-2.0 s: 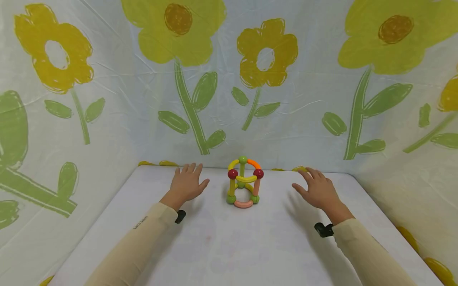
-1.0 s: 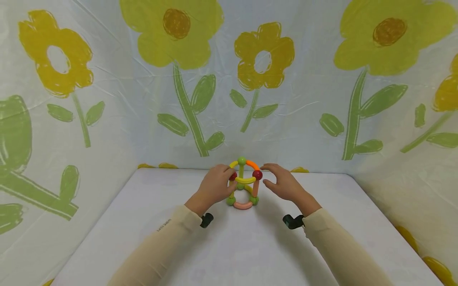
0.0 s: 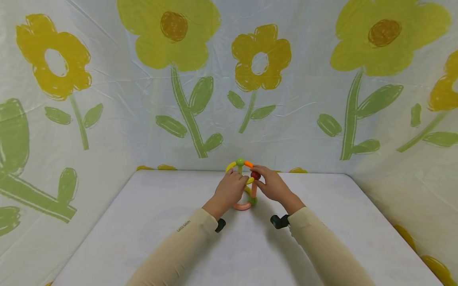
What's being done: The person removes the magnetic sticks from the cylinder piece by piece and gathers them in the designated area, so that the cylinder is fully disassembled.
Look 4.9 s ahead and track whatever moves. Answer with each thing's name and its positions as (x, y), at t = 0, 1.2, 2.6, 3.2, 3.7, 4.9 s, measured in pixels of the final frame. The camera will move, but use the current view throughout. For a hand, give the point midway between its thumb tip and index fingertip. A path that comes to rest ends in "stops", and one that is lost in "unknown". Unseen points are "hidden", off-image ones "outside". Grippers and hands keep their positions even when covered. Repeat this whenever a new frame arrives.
curved yellow magnetic stick: (248, 181) hidden (239, 191) hidden hidden (266, 191)
red magnetic ball: hidden (231, 174) (232, 181) (248, 190) (250, 190) (252, 189)
straight yellow magnetic stick: hidden hidden (233, 198) (247, 206) (249, 206) (252, 206)
left hand: (247, 184) (240, 192) (234, 183) (249, 191) (251, 191) (253, 192)
right hand: (253, 177) (254, 176) (255, 175) (250, 170) (250, 170) (263, 192)

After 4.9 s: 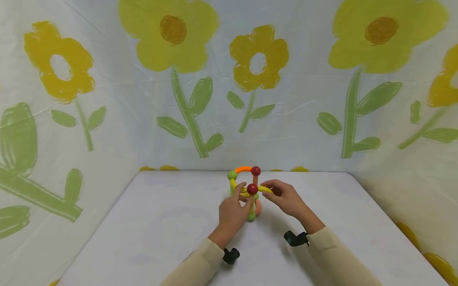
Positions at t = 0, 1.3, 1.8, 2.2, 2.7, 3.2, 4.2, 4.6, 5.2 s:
curved yellow magnetic stick: (266, 189) (305, 178) (353, 197) (355, 199) (357, 203) stops
curved yellow magnetic stick: (235, 185) (235, 185) (235, 185) (235, 185) (235, 185) (235, 185) (235, 185) (235, 185) (243, 195)
left hand: (253, 191) (257, 192) (257, 193) (257, 192) (256, 192) (228, 178) (230, 204) (230, 183) (243, 198)
right hand: (263, 191) (307, 179) (361, 200) (346, 188) (257, 185) (251, 186) (252, 190) stops

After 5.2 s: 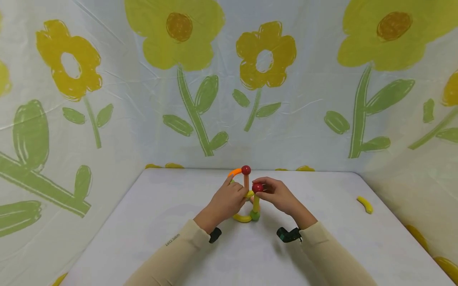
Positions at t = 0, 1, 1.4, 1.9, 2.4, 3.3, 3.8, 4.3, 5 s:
red magnetic ball: (258, 188) (258, 188) (257, 188) (257, 190) (261, 182) (319, 179) (327, 182) (324, 182) (320, 182)
curved yellow magnetic stick: (248, 195) hidden hidden (234, 196) stops
left hand: (248, 198) (235, 205) (252, 198) (258, 199) stops
right hand: (255, 189) (256, 190) (256, 189) (256, 191) (261, 182) (322, 179) (332, 185) unknown

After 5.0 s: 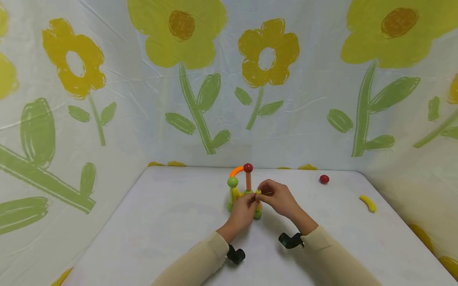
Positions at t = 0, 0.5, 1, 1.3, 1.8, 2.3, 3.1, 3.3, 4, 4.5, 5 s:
magnetic stick and ball cylinder: (245, 193) (245, 194) (245, 193) (245, 194) (245, 194) (244, 194) (245, 194) (244, 194) (245, 196) (244, 204) (247, 206)
straight yellow magnetic stick: (258, 200) (258, 201) (260, 197) (291, 180) (351, 195) (355, 198) (363, 203) stops
left hand: (261, 199) (259, 212) (259, 214) (259, 214) (259, 215) (259, 215) (259, 213) (259, 214) (238, 222) (245, 215) (252, 216)
right hand: (259, 194) (257, 197) (263, 192) (291, 173) (348, 187) (362, 197) (265, 199) (259, 201) (256, 200) (249, 201) (251, 196)

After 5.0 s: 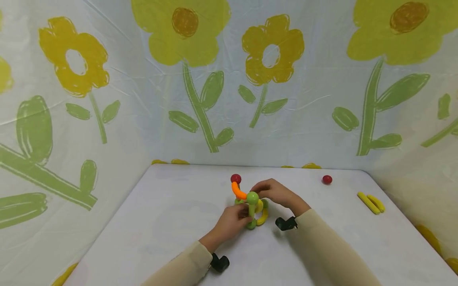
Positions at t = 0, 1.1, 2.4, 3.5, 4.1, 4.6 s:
curved yellow magnetic stick: (260, 205) (271, 196) (271, 196) (313, 183) (357, 199) (360, 200)
left hand: (255, 215) (243, 200) (241, 177) (265, 196) stops
right hand: (255, 195) (269, 197) (268, 198) (314, 185) (366, 200) (332, 189)

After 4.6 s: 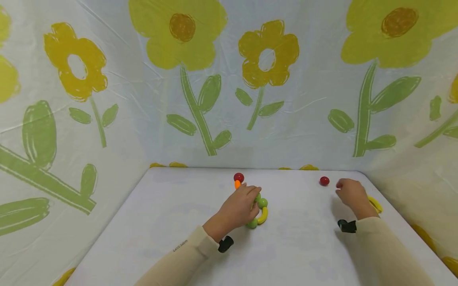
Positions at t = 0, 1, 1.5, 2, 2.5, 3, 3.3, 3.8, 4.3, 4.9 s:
left hand: (260, 197) (230, 180) (242, 195) (238, 201) (250, 192) (253, 197) stops
right hand: (329, 190) (253, 194) (252, 198) (259, 192) stops

